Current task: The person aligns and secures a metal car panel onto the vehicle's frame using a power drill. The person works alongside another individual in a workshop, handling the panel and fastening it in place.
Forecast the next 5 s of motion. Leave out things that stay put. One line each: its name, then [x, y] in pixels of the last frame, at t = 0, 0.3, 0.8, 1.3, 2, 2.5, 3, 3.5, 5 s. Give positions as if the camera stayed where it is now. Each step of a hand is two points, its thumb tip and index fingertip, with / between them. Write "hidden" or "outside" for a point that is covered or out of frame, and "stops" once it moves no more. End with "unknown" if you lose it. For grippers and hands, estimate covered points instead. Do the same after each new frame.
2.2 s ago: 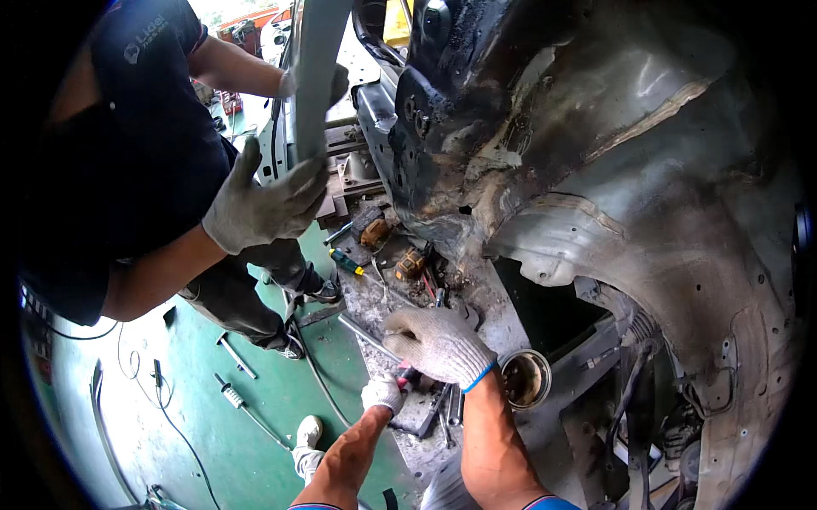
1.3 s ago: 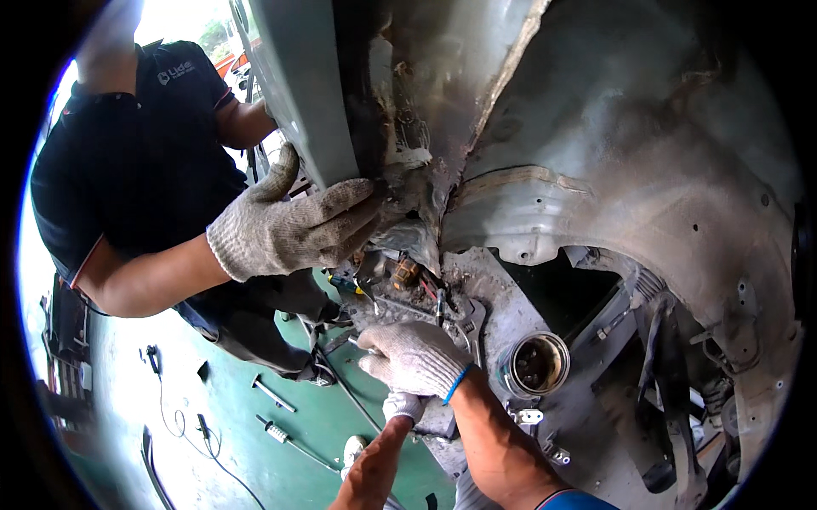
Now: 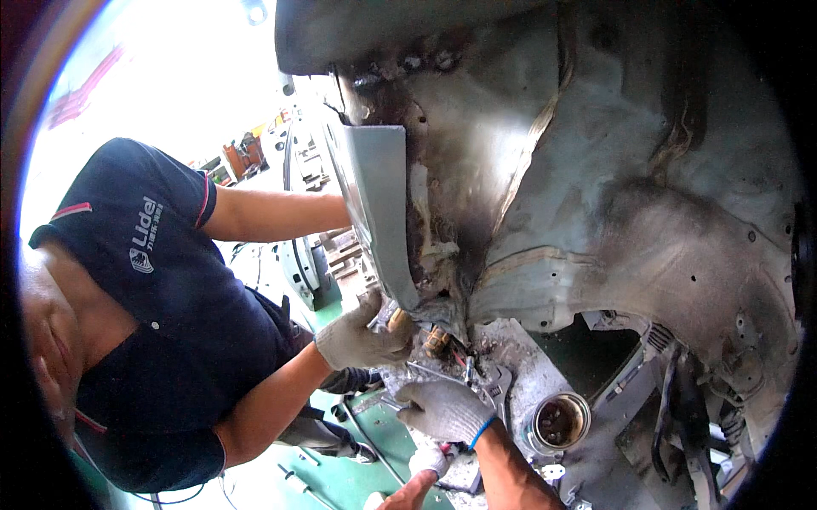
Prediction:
right hand: [400, 416]/[403, 398] [403, 413]/[407, 399] [399, 414]/[403, 405] [399, 413]/[405, 405] [425, 318]/[443, 280] [418, 323]/[436, 275] [419, 343]/[424, 331] [433, 354]/[437, 354] [448, 354]/[450, 347]

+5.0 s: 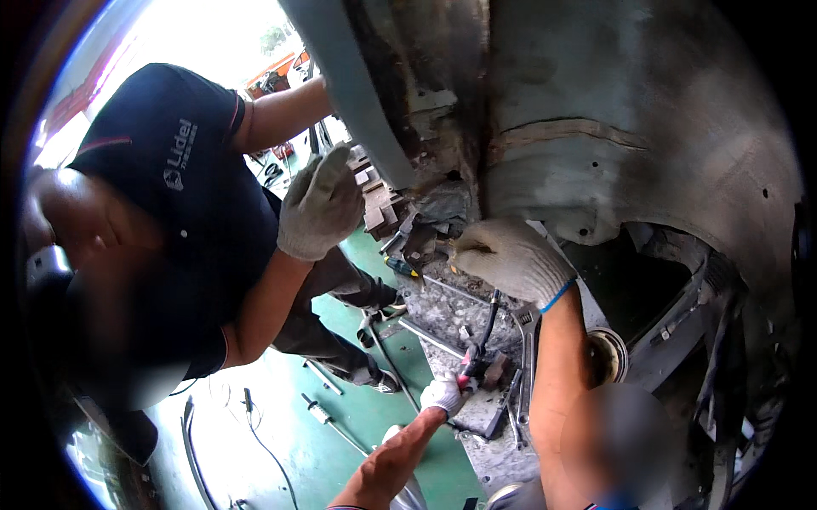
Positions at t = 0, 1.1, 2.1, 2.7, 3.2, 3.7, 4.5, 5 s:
left hand: [472, 389]/[453, 382] [476, 387]/[457, 381] [476, 388]/[456, 380] [477, 388]/[455, 382] [477, 394]/[465, 379] [450, 404]/[438, 387] [364, 423]/[361, 410] [357, 435]/[353, 425]
right hand: [460, 257]/[466, 251] [471, 253]/[479, 249] [472, 247]/[481, 245] [464, 270]/[472, 258] [419, 463]/[439, 444] outside/[438, 501] [467, 485]/[488, 474] [437, 490]/[459, 482]

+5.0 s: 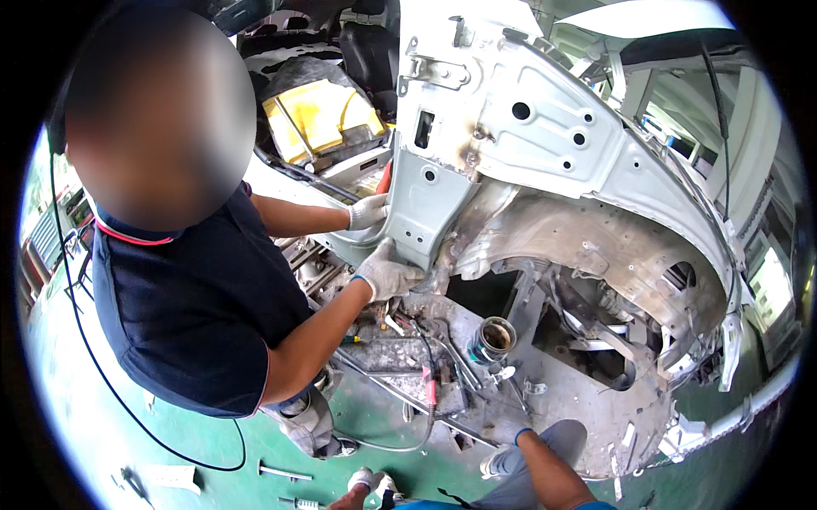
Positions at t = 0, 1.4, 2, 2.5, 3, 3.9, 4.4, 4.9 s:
left hand: [384, 474]/[369, 475] [363, 477]/[354, 481] [341, 488]/[339, 494] [357, 448]/[352, 451] [334, 474]/[331, 481] [338, 411]/[335, 414] [422, 280]/[380, 242] [444, 257]/[395, 217]
right hand: [482, 434]/[484, 428] [439, 203]/[480, 203] [435, 199]/[476, 198] [427, 202]/[469, 203] [430, 202]/[471, 204] [446, 201]/[470, 199] [448, 200]/[473, 200] [451, 207]/[479, 211]

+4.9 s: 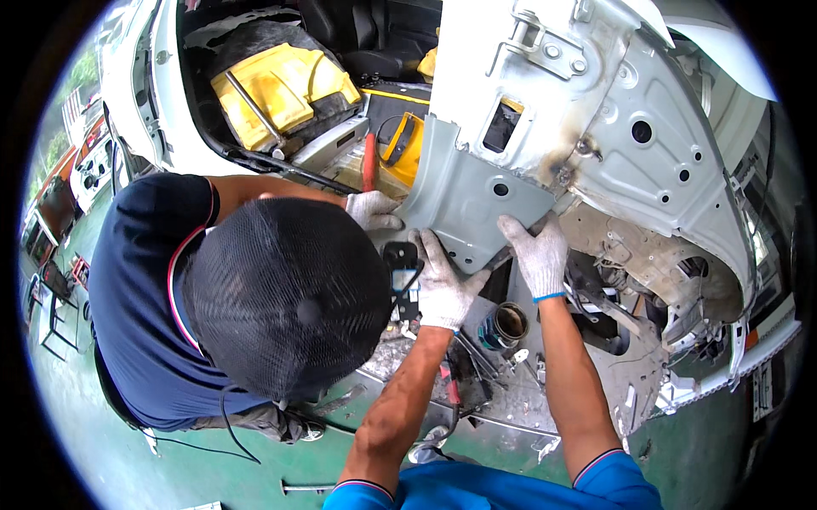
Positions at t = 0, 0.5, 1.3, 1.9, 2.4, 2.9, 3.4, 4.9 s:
grey metal car pillar panel: [460, 214] [458, 219] [458, 220] [481, 219] [476, 206] [446, 219] [434, 217] [452, 188]
left hand: [486, 274]/[421, 230] [484, 273]/[422, 230] [480, 276]/[419, 232] [458, 334]/[421, 310] [485, 285]/[445, 262] [484, 269]/[446, 252] [471, 269]/[431, 246] [493, 287]/[486, 272]
right hand: [500, 220]/[524, 217] [499, 222]/[520, 214] [505, 224]/[527, 208] [509, 213]/[525, 214] [506, 206]/[519, 194] [501, 194]/[515, 179] [490, 186]/[501, 176] [508, 196]/[531, 193]

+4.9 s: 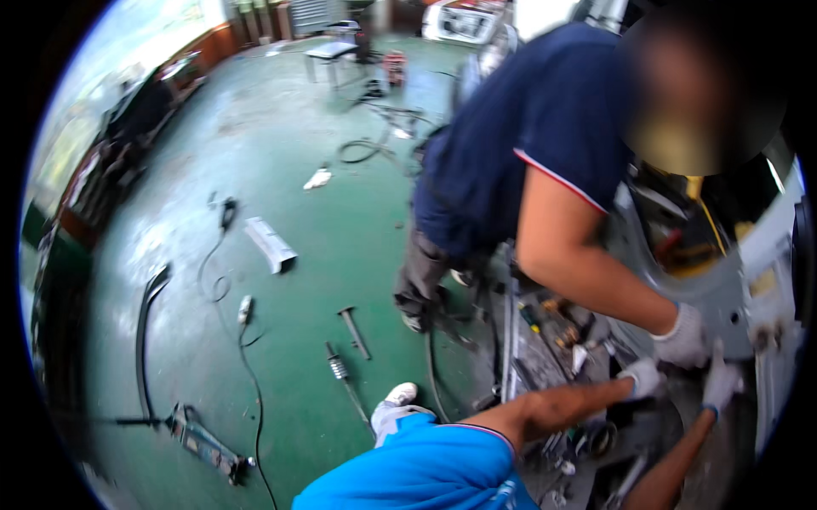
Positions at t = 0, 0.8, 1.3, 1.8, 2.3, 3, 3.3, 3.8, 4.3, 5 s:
grey metal car pillar panel: [700, 303] [687, 314] [688, 313] [703, 320] [702, 323] [713, 315] [699, 314] [685, 313] stops
left hand: [650, 387]/[655, 376] [657, 379]/[658, 365] [643, 370]/[652, 328] [642, 377]/[652, 336] [650, 381]/[656, 336] [647, 378]/[653, 330] [641, 372]/[652, 327] [643, 380]/[648, 335] stops
right hand: [718, 341]/[721, 362] [719, 340]/[726, 355] [711, 333]/[723, 336] [712, 337]/[721, 349] stops

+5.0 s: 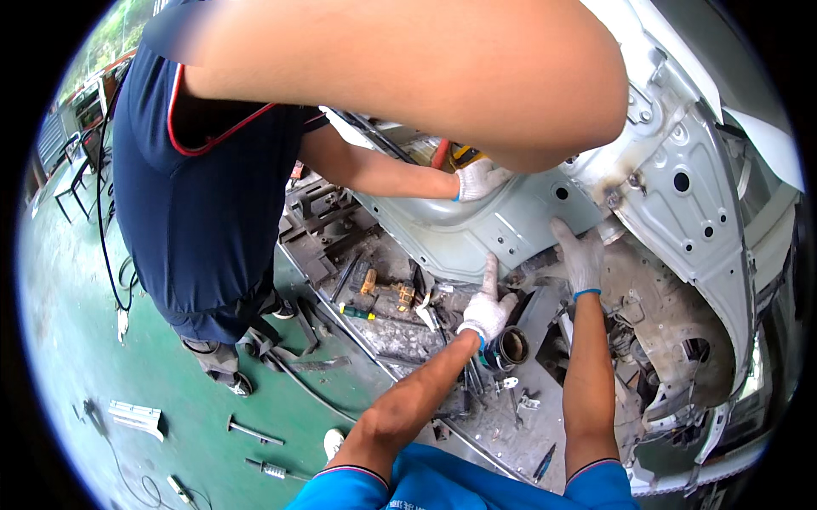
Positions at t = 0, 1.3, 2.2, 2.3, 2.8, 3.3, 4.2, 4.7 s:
left hand: [509, 296]/[484, 253] [501, 290]/[488, 257] [504, 293]/[490, 255] [503, 296]/[490, 254] [503, 293]/[489, 254] [494, 295]/[487, 254] [510, 277]/[500, 250] [511, 273]/[485, 231]
right hand: [554, 221]/[567, 218] [553, 224]/[567, 223] [551, 223]/[566, 225] [551, 224]/[568, 223] [552, 223]/[570, 221] [550, 226]/[568, 223] [573, 207]/[581, 206] [574, 207]/[580, 206]

